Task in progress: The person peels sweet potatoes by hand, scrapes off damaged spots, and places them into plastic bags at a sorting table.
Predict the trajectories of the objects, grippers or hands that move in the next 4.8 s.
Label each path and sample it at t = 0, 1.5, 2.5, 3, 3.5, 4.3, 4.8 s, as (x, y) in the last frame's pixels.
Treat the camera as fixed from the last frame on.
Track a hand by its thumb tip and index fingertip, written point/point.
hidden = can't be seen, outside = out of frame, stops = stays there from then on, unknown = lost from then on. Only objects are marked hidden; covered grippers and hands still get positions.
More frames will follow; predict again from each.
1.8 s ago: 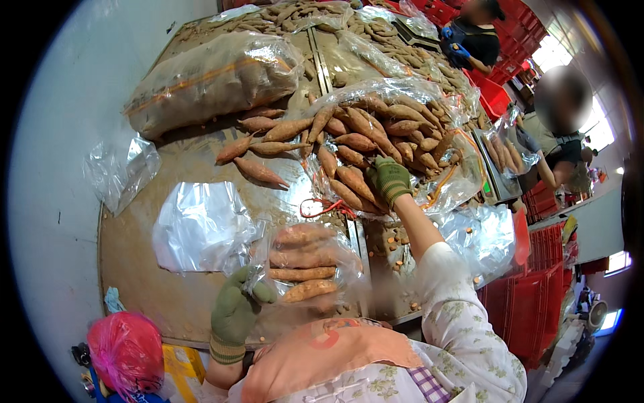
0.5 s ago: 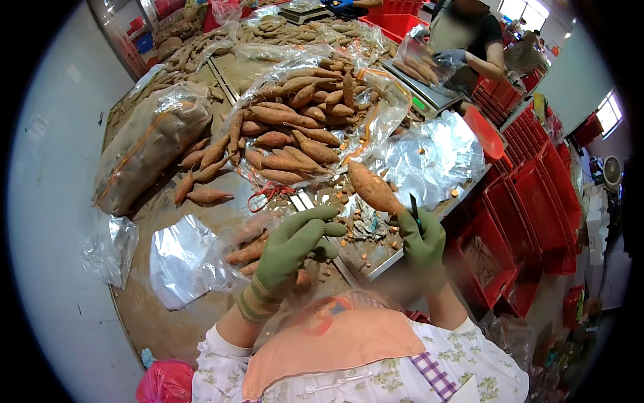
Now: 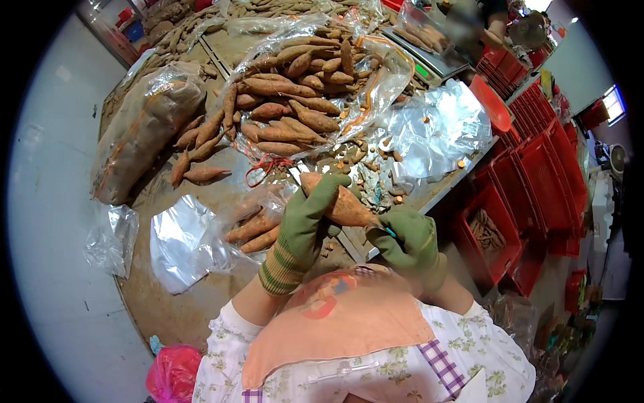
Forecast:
plump sweet potato: (340, 203) (354, 225) (315, 222) (330, 224) (336, 221) (328, 226) (321, 236)
small green-handled knife: (386, 230) (367, 221) (362, 231) (364, 237) hidden hidden (344, 237)
left hand: (331, 202)/(341, 179) (365, 247)/(362, 214) (315, 214)/(321, 204) (305, 224)/(307, 195) (321, 215)/(338, 213) (332, 230)/(338, 205) (328, 255)/(329, 205)
right hand: (373, 241)/(376, 226) (380, 238)/(368, 213) (342, 260)/(338, 235) (351, 249)/(342, 239) (368, 241)/(357, 253) (355, 255)/(352, 222) (352, 254)/(343, 216)

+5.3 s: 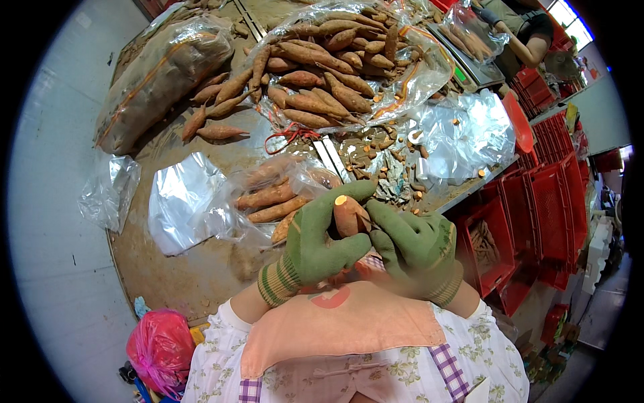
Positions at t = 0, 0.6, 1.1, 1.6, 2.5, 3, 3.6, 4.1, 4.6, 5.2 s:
plump sweet potato: (350, 218) (349, 221) (347, 218) (348, 213) (357, 209) (357, 208) (247, 241) (280, 181) stops
small green-handled knife: (368, 221) (366, 229) (406, 200) (397, 213) (414, 213) (422, 206) (369, 178) (330, 159) (334, 151) (284, 158)
clear bag of sweet potatoes: (274, 198) (274, 198) (274, 198) (274, 198) (274, 198) (274, 198) (274, 198) (279, 201) (271, 204) (261, 207)
left hand: (358, 242)/(364, 187) (359, 247)/(359, 193) (349, 236)/(360, 188) (323, 218)/(350, 176) (334, 203)/(340, 183) (342, 232)/(342, 180) (252, 258)/(231, 224) (279, 193)/(270, 171) (223, 211)/(214, 201) (220, 220)/(215, 209)
right hand: (372, 247)/(376, 199) (367, 260)/(372, 209) (399, 213)/(389, 198) (384, 221)/(374, 226) (394, 218)/(390, 199) (399, 215)/(398, 190) (365, 233)/(384, 179) (322, 168)/(314, 173) (332, 160)/(316, 166) (269, 168)/(266, 157)

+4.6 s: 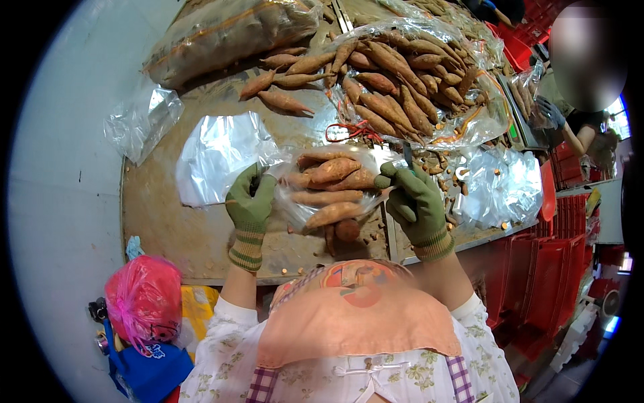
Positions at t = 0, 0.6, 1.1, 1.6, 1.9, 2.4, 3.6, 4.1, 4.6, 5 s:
long slender sweet potato: (322, 160) (322, 160) (322, 160) (325, 155) (317, 153) (309, 179) (325, 202) stops
small green-handled knife: (410, 161) (360, 150) (375, 143) (375, 149) (389, 146) hidden (344, 203) stops
clear bag of sweet potatoes: (328, 188) (317, 188) (325, 187) (329, 186) (326, 185) (336, 172) stops
left hand: (271, 179)/(262, 166) (265, 186)/(263, 174) (308, 169)/(307, 158) (311, 163)/(306, 156) (295, 164)/(292, 148) (285, 199)/(290, 165) (314, 204)/(325, 180) stops
right hand: (405, 168)/(387, 169) (345, 153)/(340, 143) (360, 144)/(349, 141) (362, 152)/(352, 147) (376, 146)/(365, 143) (394, 180)/(381, 158) (358, 225)/(352, 184) (362, 219)/(346, 184) (360, 227)/(346, 185) (354, 222)/(350, 196)

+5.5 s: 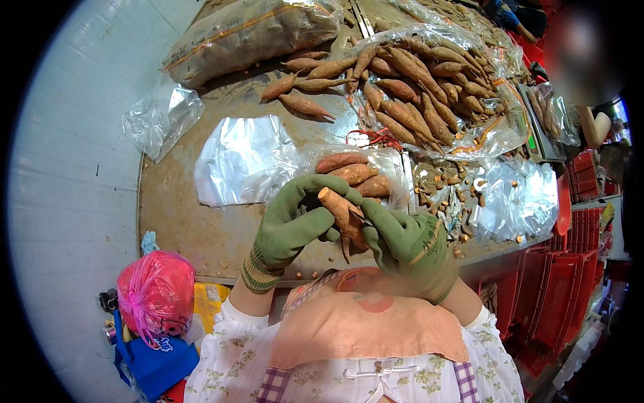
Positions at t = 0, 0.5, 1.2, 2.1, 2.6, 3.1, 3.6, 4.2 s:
long slender sweet potato: (342, 213) (343, 212) (346, 214) (346, 212) (356, 224) stops
small green-handled knife: (360, 216) (361, 215) (362, 216) (365, 212) (364, 221) (362, 231) (360, 234) (361, 239)
left hand: (332, 213)/(342, 187) (333, 214)/(343, 185) (335, 214)/(345, 186) (328, 212)/(339, 183) (346, 222)/(349, 177) (348, 239)/(347, 184) (346, 246)/(346, 190) (348, 247)/(348, 193)
right hand: (372, 239)/(365, 200) (375, 238)/(366, 198) (368, 238)/(369, 211) (372, 223)/(369, 198) (373, 236)/(363, 209) (369, 246)/(362, 217) (366, 254)/(361, 216) (365, 268)/(364, 218)

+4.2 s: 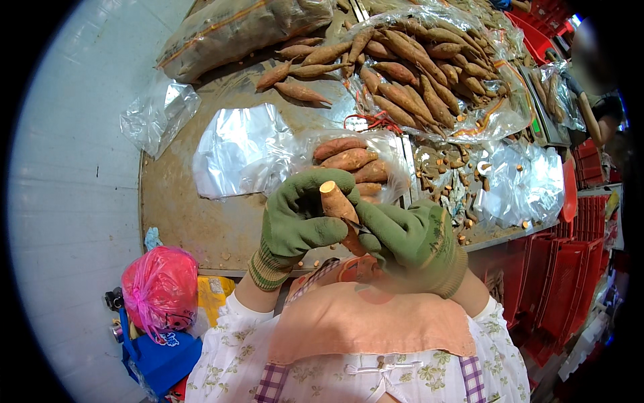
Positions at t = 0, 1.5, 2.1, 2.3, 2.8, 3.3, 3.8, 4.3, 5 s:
long slender sweet potato: (341, 213) (344, 206) (325, 190) (305, 166) (361, 183) (353, 189) (353, 189) hidden hidden
small green-handled knife: (357, 227) (370, 208) (445, 187) (456, 195) (437, 192) (413, 149) (408, 144) (375, 139) hidden
clear bag of sweet potatoes: (351, 170) (351, 170) (351, 170) (351, 170) (358, 179) (345, 182) (341, 184) (369, 188) (535, 149)
left hand: (343, 235)/(342, 179) (357, 237)/(347, 190) (287, 181)/(291, 164) (290, 168)/(282, 155) (339, 184)/(335, 162) (279, 166)/(264, 155) (277, 168)/(289, 149) (283, 184)/(281, 143) (243, 181)/(253, 162)
right hand: (363, 256)/(360, 204) (366, 212)/(365, 197) (431, 187)/(425, 170) (443, 197)/(437, 181) (415, 191)/(425, 168) (399, 156)/(395, 151) (407, 155)/(379, 152) (361, 144)/(347, 150) (571, 126)/(563, 117)

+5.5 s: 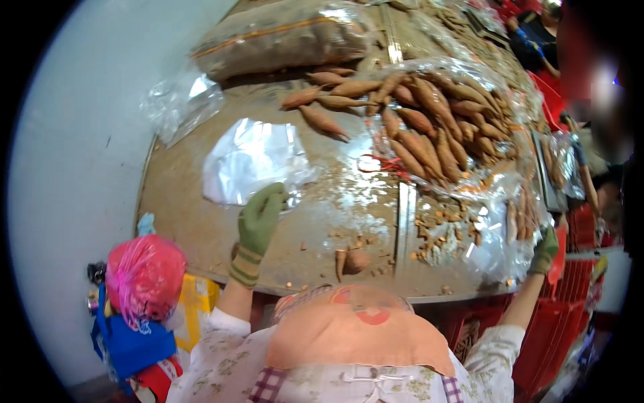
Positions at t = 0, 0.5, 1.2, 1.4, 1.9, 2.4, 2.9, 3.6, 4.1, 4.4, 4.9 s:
small green-handled knife: hidden (539, 267) (451, 245) (419, 232) (425, 225) (395, 222) (353, 220) (375, 210) (386, 203) (375, 197) (466, 207)
empty clear plastic bag: hidden hidden (275, 171) (267, 175) (269, 175) (268, 164) (304, 200) (332, 204) (332, 197) (333, 191) (400, 208)
left hand: (274, 197)/(278, 188) (266, 206)/(264, 195) (247, 187)/(251, 176) (278, 205)/(269, 188) (248, 178)/(256, 176) (261, 185)/(262, 185) (288, 207)/(294, 213) (337, 204)/(335, 185) (197, 182)/(190, 175) (289, 188)/(291, 167) (266, 168)/(264, 152)
right hand: (546, 231)/(548, 226) (531, 258)/(528, 254) (441, 238)/(431, 239) (408, 228)/(400, 229) (413, 226)/(404, 227) (385, 222)/(376, 225) (330, 230)/(343, 202) (358, 213)/(361, 213) (373, 198)/(370, 201) (363, 196)/(358, 205) (450, 214)/(453, 207)

